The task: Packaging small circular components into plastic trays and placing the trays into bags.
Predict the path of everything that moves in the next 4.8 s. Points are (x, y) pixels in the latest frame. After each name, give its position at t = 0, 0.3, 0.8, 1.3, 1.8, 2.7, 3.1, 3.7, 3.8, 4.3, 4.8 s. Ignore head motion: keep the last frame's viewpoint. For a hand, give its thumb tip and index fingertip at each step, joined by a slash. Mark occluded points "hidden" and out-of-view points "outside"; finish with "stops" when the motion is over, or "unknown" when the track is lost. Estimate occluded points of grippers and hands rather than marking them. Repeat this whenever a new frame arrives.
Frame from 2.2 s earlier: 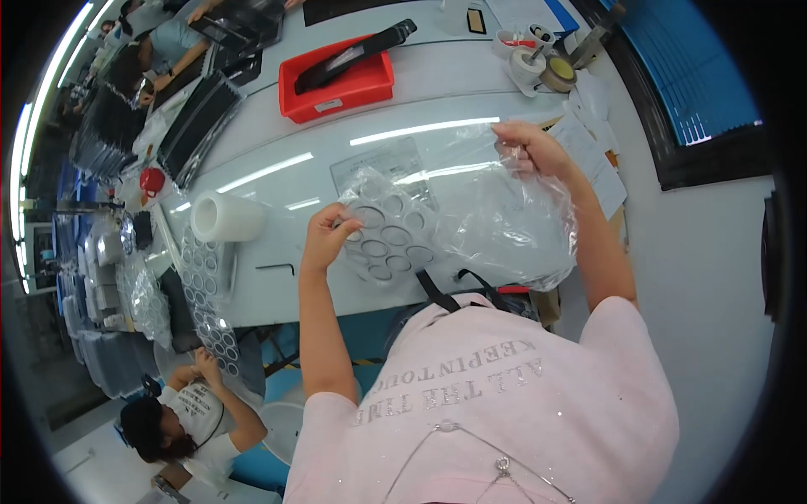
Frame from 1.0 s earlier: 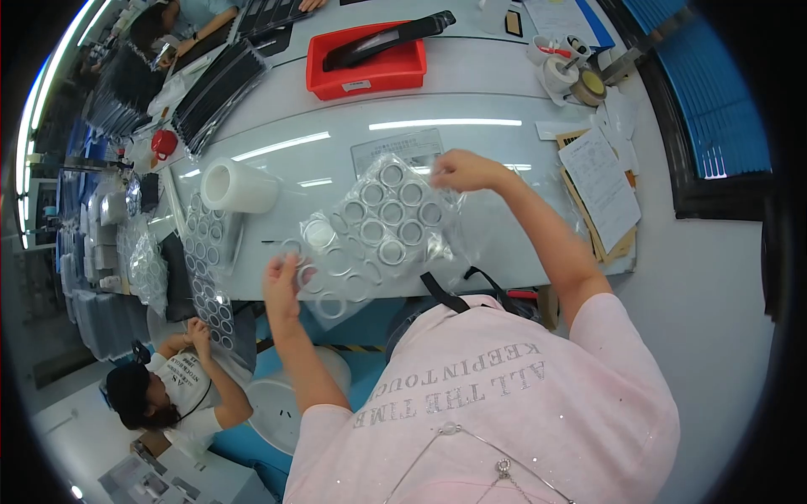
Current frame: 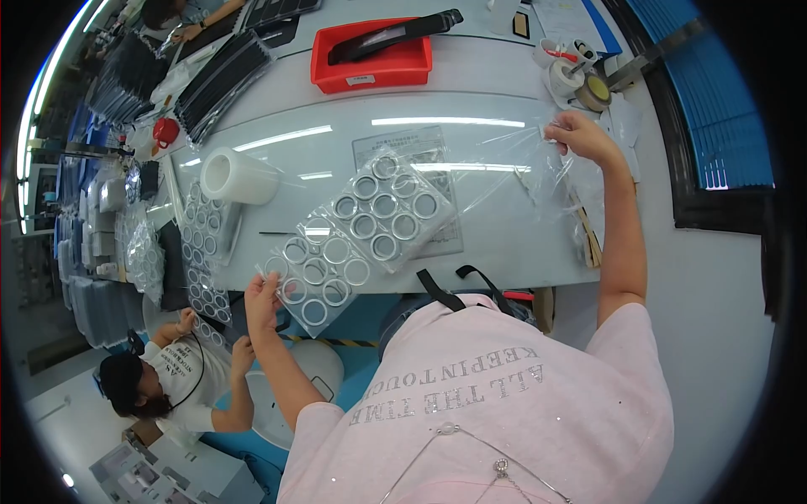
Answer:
long clear plastic strip of silver rings: (363, 233) (358, 235) (353, 242) (357, 243) (337, 253) (314, 267) (325, 263) (327, 255) (328, 252) (329, 246) (387, 210)
clear plastic wrapping film: (511, 170) (530, 149) (542, 133) (536, 140) (537, 145) (548, 147) (509, 154) (439, 228) stops
left hand: (274, 274)/(276, 274) (265, 284)/(267, 284) (239, 308)/(244, 309) (220, 312)/(223, 312) (190, 312)/(196, 307) (237, 298)/(221, 280) (182, 297)/(181, 285) (183, 284)/(187, 270) (181, 285)/(185, 269) (152, 305)/(148, 286) (242, 251)/(241, 248)
right hand: (546, 130)/(553, 139) (604, 91)/(604, 102) (625, 85)/(627, 97) (615, 88)/(618, 99) (623, 96)/(626, 106) (624, 99)/(625, 108) (590, 92)/(578, 81) (424, 203)/(396, 175) (385, 216)/(368, 178) (396, 206)/(409, 201) (493, 144)/(497, 160)

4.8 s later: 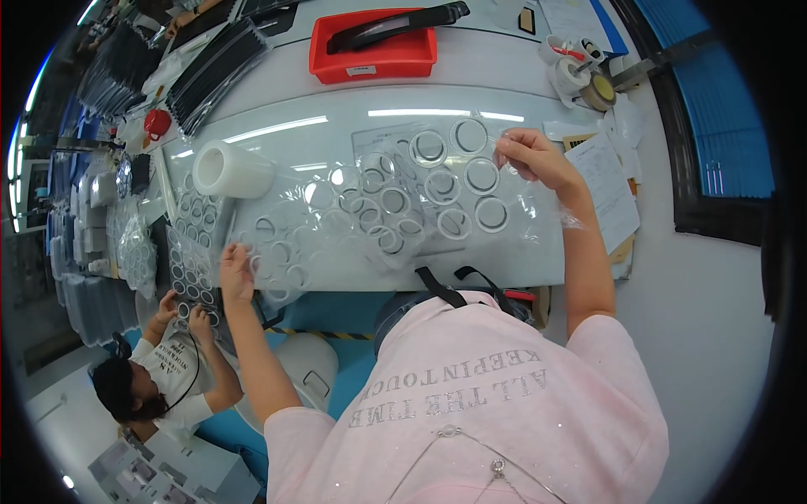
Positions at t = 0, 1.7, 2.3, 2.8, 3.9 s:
long clear plastic strip of silver rings: (388, 208) (421, 190) (423, 193) (414, 195) (415, 196)
clear plastic wrapping film: (504, 239) (504, 239) (516, 242) (517, 234) (517, 227)
small metal craft knife: (527, 208) (527, 208) (527, 208) (536, 181) (462, 143)
left hand: (237, 248)/(236, 244) (433, 175)/(422, 174) (418, 168)/(411, 172) (410, 164)/(404, 172) (411, 155)/(405, 165)
right hand: (501, 144)/(505, 160) (420, 225)/(420, 194) (526, 201)/(529, 199) (531, 212)/(529, 211) (457, 161)/(458, 159)

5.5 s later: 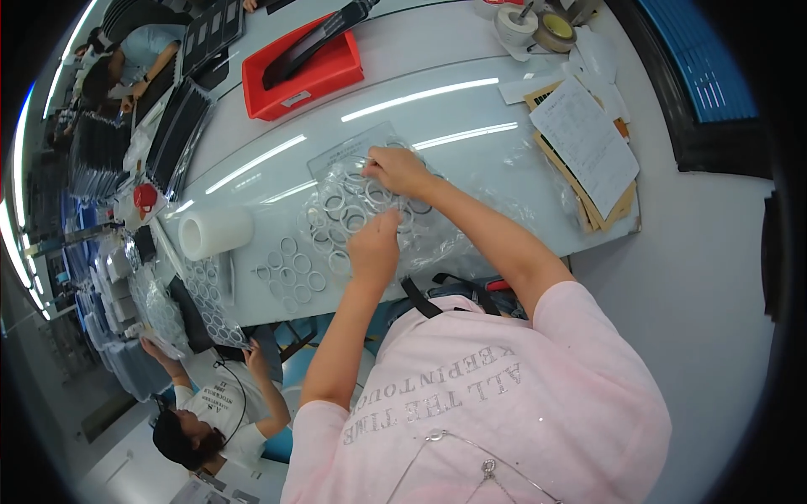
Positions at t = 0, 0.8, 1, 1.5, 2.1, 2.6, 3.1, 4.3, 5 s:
long clear plastic strip of silver rings: (349, 217) (348, 217) (355, 215) (359, 214) (363, 216) (364, 217) (366, 214) (365, 220) (364, 213)
clear plastic wrapping film: (441, 239) (445, 250) (451, 252) (445, 251) (440, 268) (439, 274) (440, 266) (445, 269) (451, 258)
small metal craft knife: (366, 164) (387, 183) (410, 169) (411, 209) (405, 216) (409, 220) (418, 216) (419, 224) (431, 211)
left hand: (388, 222)/(389, 216) (388, 214)/(378, 218) (409, 242)/(399, 242) (399, 250)/(395, 244) (404, 272)/(401, 273) (404, 291)/(404, 288) (398, 274)/(391, 277) (412, 268)/(405, 264) (430, 253)/(422, 247)
right hand: (364, 174)/(376, 169) (384, 211)/(391, 203) (398, 184)/(409, 181) (411, 234)/(405, 228) (401, 233)/(409, 226) (401, 230)/(409, 226) (412, 229)/(414, 224) (414, 244)/(421, 240) (418, 219)/(433, 219)

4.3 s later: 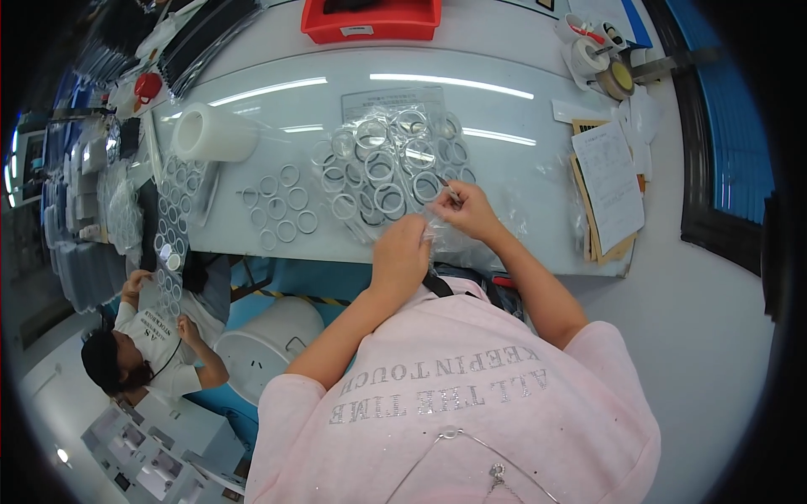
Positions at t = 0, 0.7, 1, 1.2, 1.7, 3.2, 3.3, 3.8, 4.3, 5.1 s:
clear plastic wrapping film: (464, 246) (473, 236) (469, 231) (467, 229) (484, 265) (332, 302) (313, 303) (264, 387) hidden hidden
small metal craft knife: (450, 193) (466, 183) (468, 177) (464, 190) (491, 158) (472, 151) (469, 151) (497, 149) (517, 170) (526, 154)
left hand: (428, 234)/(423, 228) (451, 225)/(445, 217) (446, 217)/(438, 210) (444, 216)/(433, 211) (501, 282)/(493, 276) (267, 322)/(265, 322) (253, 346)/(252, 344) (246, 404)/(252, 417) (266, 347)/(261, 354) (250, 223)/(256, 226)
right hand: (431, 213)/(438, 211) (441, 189)/(455, 195) (447, 187)/(455, 188) (447, 204)/(448, 199) (469, 159)/(481, 165) (457, 154)/(460, 157) (456, 153)/(459, 156) (481, 149)/(485, 152) (497, 178)/(502, 181) (503, 151)/(509, 154)

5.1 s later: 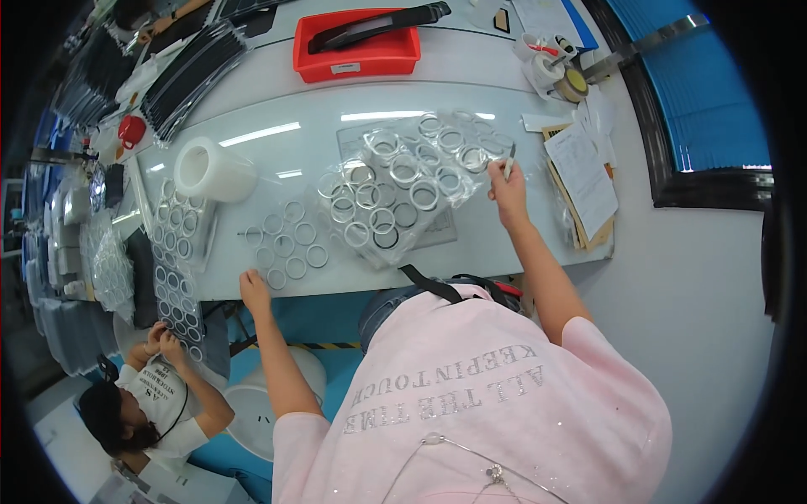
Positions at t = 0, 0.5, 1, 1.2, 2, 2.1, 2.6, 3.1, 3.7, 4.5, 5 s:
long clear plastic strip of silver rings: (381, 199) (388, 198) (382, 205) (382, 200) (372, 203) (370, 203) (368, 204) (357, 215) (354, 215) (377, 181) (406, 147)
small metal craft knife: (509, 164) (536, 125) (475, 184) (445, 221) (404, 240) (400, 248) (418, 234) (420, 231) (424, 236) (431, 204) (511, 117)
left hand: (250, 269)/(255, 273) (251, 271)/(259, 280) (248, 280)/(265, 282) (244, 276)/(260, 280) (240, 263)/(263, 267) (240, 261)/(264, 266) (235, 260)/(259, 271) (235, 258)/(257, 276) (244, 260)/(264, 270) (241, 244)/(261, 239) (291, 174)/(348, 182)
right hand: (490, 164)/(495, 167) (517, 123)/(521, 123) (464, 181)/(464, 187) (427, 215)/(439, 236) (380, 247)/(385, 267) (378, 257)/(385, 276) (392, 241)/(395, 258) (393, 249)/(373, 246) (391, 265)/(378, 248) (392, 236)/(378, 218) (490, 123)/(466, 96)

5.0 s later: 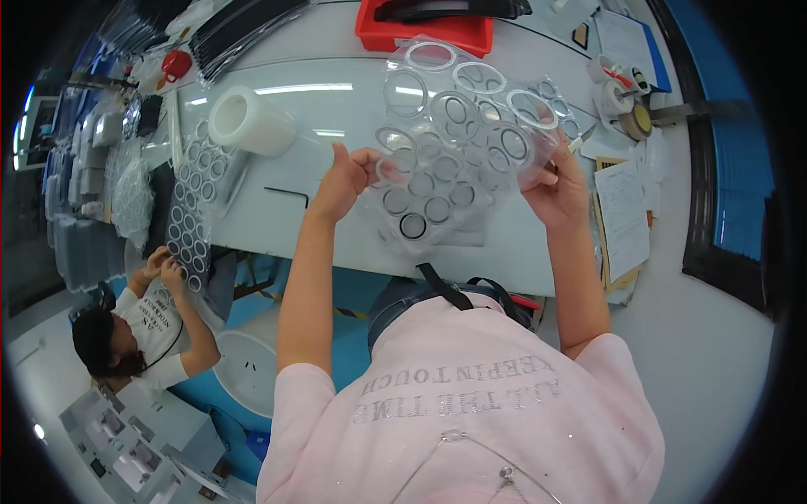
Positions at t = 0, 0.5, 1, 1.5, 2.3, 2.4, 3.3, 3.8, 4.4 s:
long clear plastic strip of silver rings: (456, 141) (440, 192) (432, 207) (429, 215) (423, 203) (423, 205) (424, 205) (418, 215) (424, 209)
small metal craft knife: (574, 146) (574, 157) (574, 177) (573, 179) (486, 227) (486, 226) (475, 247) (379, 240) (375, 240)
left hand: (330, 143)/(388, 163) (343, 184)/(360, 203) (334, 203)/(358, 224) (334, 207)/(356, 230) (327, 241)/(336, 251) (331, 239)/(339, 249) (362, 251)/(371, 260) (364, 249)/(377, 251) (365, 252)/(376, 258)
right hand: (550, 146)/(533, 109) (541, 161)/(533, 145) (544, 179)/(535, 162) (542, 182)/(535, 166) (459, 239)/(456, 235) (460, 238)/(457, 234) (473, 253)/(473, 239) (391, 249)/(390, 241) (392, 248)/(391, 246)

